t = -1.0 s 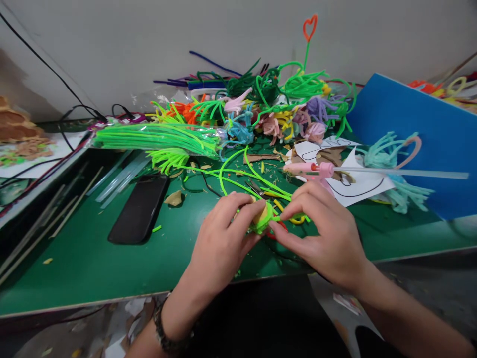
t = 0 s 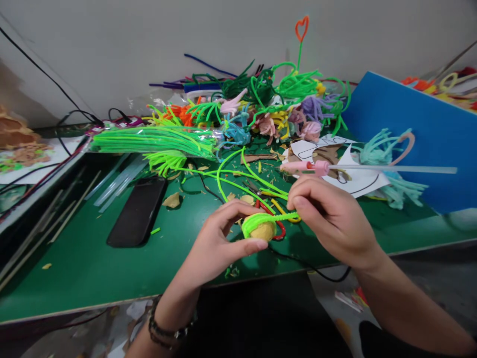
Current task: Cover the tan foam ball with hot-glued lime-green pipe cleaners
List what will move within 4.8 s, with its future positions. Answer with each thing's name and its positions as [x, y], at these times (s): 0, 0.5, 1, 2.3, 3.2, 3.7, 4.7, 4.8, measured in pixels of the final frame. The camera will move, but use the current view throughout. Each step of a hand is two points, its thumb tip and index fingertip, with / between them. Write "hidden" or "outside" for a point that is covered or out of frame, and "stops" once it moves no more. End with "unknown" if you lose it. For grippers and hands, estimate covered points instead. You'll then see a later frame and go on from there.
right hand: [292, 197]/[293, 213] [298, 199]/[301, 217] [294, 202]/[289, 212] [288, 227]/[272, 230] [290, 226]/[275, 232] [288, 225]/[276, 229] [280, 218]/[293, 236] [279, 219]/[294, 237]

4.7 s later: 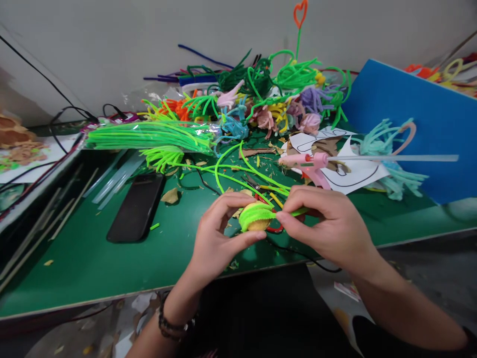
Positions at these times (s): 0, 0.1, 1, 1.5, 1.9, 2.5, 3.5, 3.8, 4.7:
tan foam ball wrapped with lime-green pipe cleaner: [256, 218] [256, 218] [257, 213] [261, 216] [262, 217] [255, 235] [259, 211] [257, 206] [262, 204]
left hand: [268, 234]/[256, 207] [267, 234]/[256, 207] [263, 219]/[260, 199] [266, 222]/[259, 202] [268, 226]/[261, 202] [246, 195]/[266, 203] [254, 190]/[266, 201] [257, 189]/[268, 202] [260, 200]/[271, 199]
right hand: [277, 210]/[290, 228] [277, 212]/[291, 229] [274, 212]/[273, 202] [261, 226]/[257, 194] [262, 226]/[255, 194] [273, 216]/[255, 202] [268, 184]/[261, 185] [265, 176]/[259, 177] [267, 173]/[262, 176]

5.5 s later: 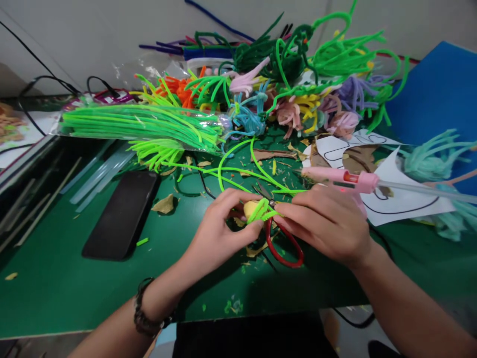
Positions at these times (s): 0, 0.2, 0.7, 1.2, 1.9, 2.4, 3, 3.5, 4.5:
tan foam ball wrapped with lime-green pipe cleaner: [258, 212] [259, 213] [261, 215] [262, 215] [263, 215] [262, 217] [261, 220] [265, 242] [258, 231]
left hand: [259, 220]/[262, 204] [262, 222]/[266, 205] [261, 225]/[268, 207] [261, 225]/[270, 208] [261, 227]/[271, 209] [254, 225]/[262, 207] [251, 208]/[276, 215] [272, 230]/[275, 261] [252, 204]/[251, 215]
right hand: [277, 215]/[277, 216] [280, 215]/[277, 216] [275, 213]/[281, 221] [279, 212]/[283, 220] [282, 209]/[285, 214] [290, 204]/[276, 210] [293, 205]/[278, 213] [284, 222]/[270, 231] [279, 222]/[271, 227]

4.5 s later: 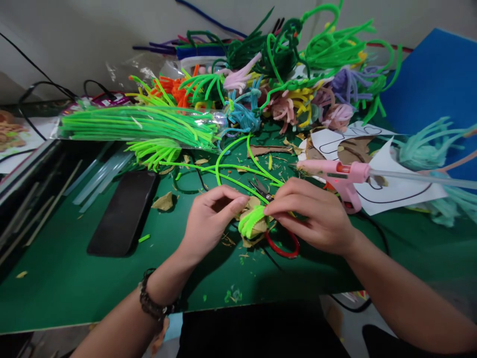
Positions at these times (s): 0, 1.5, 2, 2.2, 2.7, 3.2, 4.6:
tan foam ball wrapped with lime-green pipe cleaner: [253, 222] [255, 220] [255, 220] [256, 219] [255, 216] [256, 220] [246, 209]
left hand: [248, 197]/[247, 207] [251, 221]/[267, 227] [251, 225]/[273, 223] [254, 223]/[276, 224] [252, 219]/[272, 221] [250, 216]/[269, 228] [244, 199]/[266, 198]
right hand: [273, 213]/[265, 218] [266, 214]/[265, 217] [264, 214]/[266, 222] [264, 216]/[268, 226] [268, 213]/[266, 216] [266, 209]/[264, 211] [362, 223]/[353, 230]

